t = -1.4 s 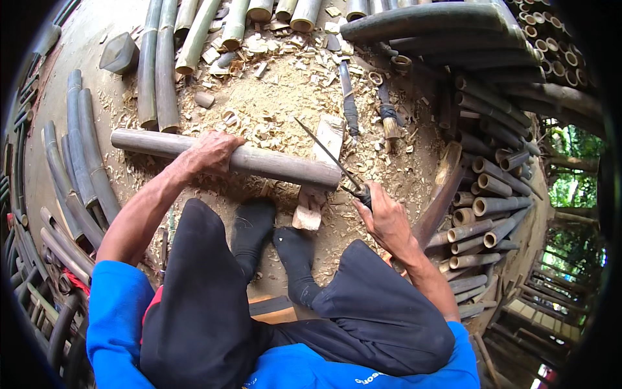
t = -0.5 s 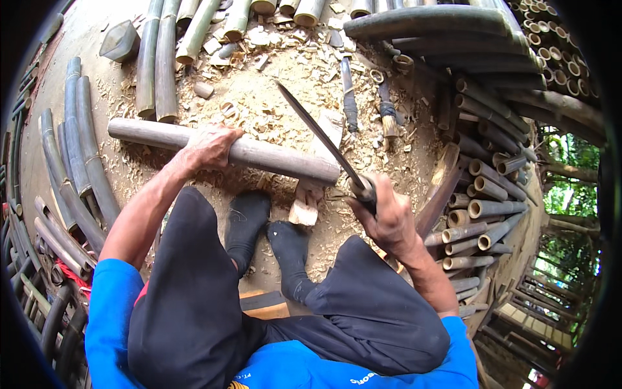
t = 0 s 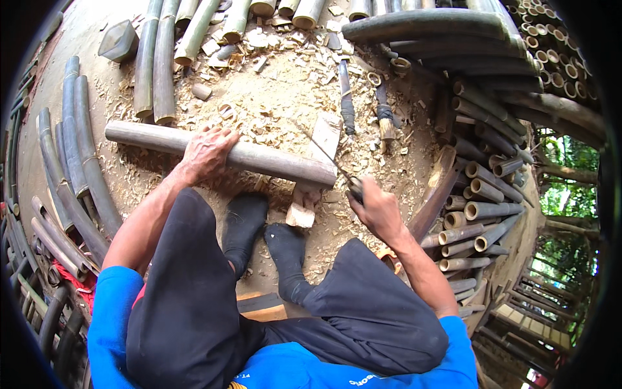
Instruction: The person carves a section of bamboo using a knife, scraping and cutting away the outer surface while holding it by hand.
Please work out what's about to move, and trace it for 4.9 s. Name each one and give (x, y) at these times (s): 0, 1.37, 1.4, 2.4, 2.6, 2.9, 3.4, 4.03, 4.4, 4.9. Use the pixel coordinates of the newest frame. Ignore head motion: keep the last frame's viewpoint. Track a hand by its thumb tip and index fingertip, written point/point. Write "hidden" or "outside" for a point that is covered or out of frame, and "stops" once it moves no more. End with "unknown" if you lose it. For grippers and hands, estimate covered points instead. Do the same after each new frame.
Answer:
long knife with black-wrapped handle: (337, 166) (338, 165) (341, 164) (341, 145) (339, 168) (338, 163) (352, 172) (340, 148) (329, 159) (334, 159)
left hand: (226, 158)/(233, 141) (228, 163)/(236, 145) (229, 161)/(239, 142) (225, 173)/(232, 141) (230, 158)/(235, 147) (230, 158)/(240, 143) (239, 155)/(243, 138) (225, 169)/(233, 142) (222, 156)/(230, 141) (230, 160)/(235, 146)
right hand: (351, 199)/(361, 180) (355, 195)/(366, 180) (359, 195)/(368, 181) (342, 199)/(360, 171) (354, 195)/(364, 175) (351, 197)/(363, 183) (369, 199)/(377, 182) (353, 201)/(368, 183) (346, 201)/(361, 178) (345, 205)/(360, 183)

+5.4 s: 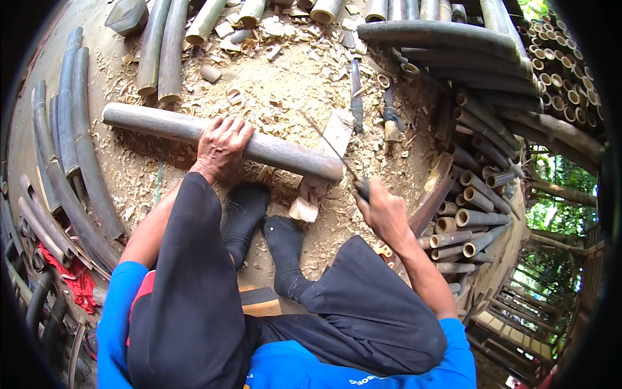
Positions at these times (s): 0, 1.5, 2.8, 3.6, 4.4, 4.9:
gray-brown bamboo section: (225, 140) (220, 143) (224, 150) (227, 122) (261, 109) (266, 109)
long knife with black-wrapped handle: (345, 163) (340, 148) (349, 141) (391, 169) (258, 129) (247, 139)
left hand: (244, 145)/(249, 128) (232, 151)/(240, 135) (239, 154)/(247, 135) (199, 146)/(197, 125) (211, 219)/(188, 191) (217, 220)/(197, 190)
right hand: (360, 200)/(371, 180) (352, 188)/(369, 173) (360, 196)/(375, 176) (379, 189)/(378, 184) (274, 149)/(290, 142) (272, 146)/(284, 143)

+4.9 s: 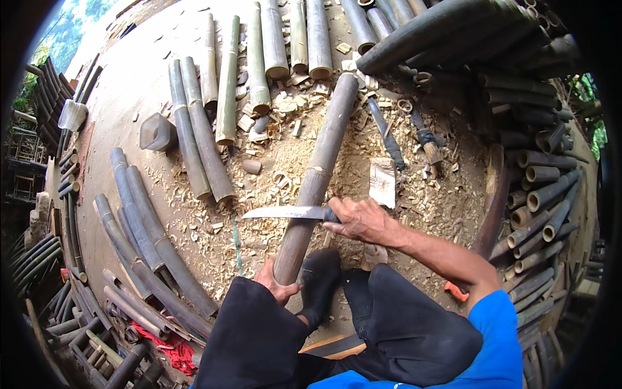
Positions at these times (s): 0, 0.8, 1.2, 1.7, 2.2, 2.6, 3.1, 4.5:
gray-brown bamboo section: (316, 177) (308, 166) (305, 175) (308, 170) (317, 166) (307, 178) (308, 178) (309, 183)
long knife with black-wrapped handle: (306, 212) (325, 157) (316, 176) (325, 163) (337, 152) (312, 191) (310, 197) (311, 183)
left hand: (299, 285)/(276, 263) (295, 244)/(273, 224) (289, 245)/(272, 224) (293, 249)/(280, 227) (302, 242)/(283, 224) (296, 245)/(283, 225) (297, 247)/(290, 233) (290, 253)/(302, 238)
right hand: (329, 212)/(340, 204) (338, 173)/(348, 178) (328, 192)/(338, 187) (337, 177)/(346, 184) (346, 167)/(357, 170) (329, 204)/(339, 193) (330, 207)/(340, 198) (335, 193)/(344, 183)

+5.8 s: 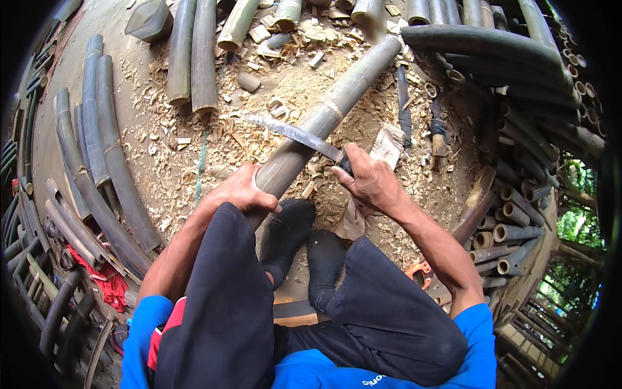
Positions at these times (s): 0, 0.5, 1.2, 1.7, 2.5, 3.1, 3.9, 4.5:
gray-brown bamboo section: (317, 122) (319, 109) (317, 111) (313, 111) (319, 111) (325, 75) (180, 112) hidden
long knife with black-wrapped handle: (315, 142) (338, 106) (312, 132) (314, 127) (299, 135) (413, 101) (558, 266) (330, 218)
left hand: (273, 207)/(264, 181) (274, 187)/(254, 163) (267, 191)/(250, 167) (273, 197)/(262, 171) (283, 200)/(268, 173) (273, 190)/(266, 152) unknown
right hand: (344, 152)/(355, 148) (346, 120)/(352, 127) (323, 150)/(337, 146) (328, 137)/(341, 135) (319, 153)/(336, 148) (405, 120)/(402, 117) (539, 302)/(552, 259) (329, 285)/(346, 249)

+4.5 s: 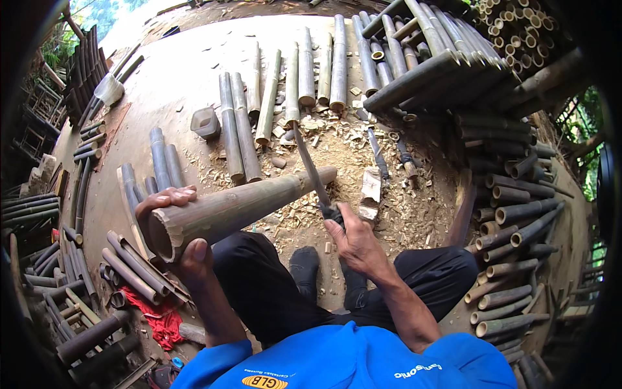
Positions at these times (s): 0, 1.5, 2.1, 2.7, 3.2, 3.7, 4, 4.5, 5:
gray-brown bamboo section: hidden (272, 197) (272, 191) (275, 171) (269, 149) (289, 158) (290, 155) (295, 159) (278, 154)
long knife with black-wrapped handle: (320, 190) (329, 157) (309, 179) (322, 144) (331, 138) (334, 125) (323, 149) (323, 145) (342, 151)
right hand: (328, 223)/(334, 209) (321, 212)/(334, 189) (315, 206)/(328, 199) (320, 200)/(332, 176) (334, 179)/(338, 176) (326, 176)/(335, 170) (323, 179)/(331, 183) (322, 185)/(333, 179) (336, 187)/(345, 186)

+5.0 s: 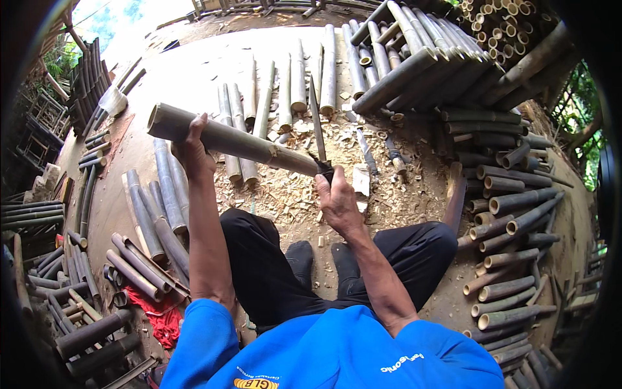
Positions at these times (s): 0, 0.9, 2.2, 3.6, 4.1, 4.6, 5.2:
gray-brown bamboo section: (264, 152) (264, 152) (261, 148) (271, 143) (267, 181) (228, 114) (245, 174)
long knife with black-wrapped handle: (320, 146) (292, 159) (299, 131) (305, 143) (369, 145) (359, 139) (279, 172)
left hand: (203, 121)/(191, 115) (222, 110)/(213, 106) (234, 115)/(225, 107) (207, 125)/(206, 111) (265, 165)/(290, 161) (212, 100)/(217, 97) (175, 183)/(162, 178)
right hand: (316, 177)/(325, 178) (291, 173)/(301, 173) (303, 158)/(312, 161) (303, 167)/(307, 171) (366, 156)/(361, 165) (357, 157)/(356, 165) (283, 192)/(292, 190)

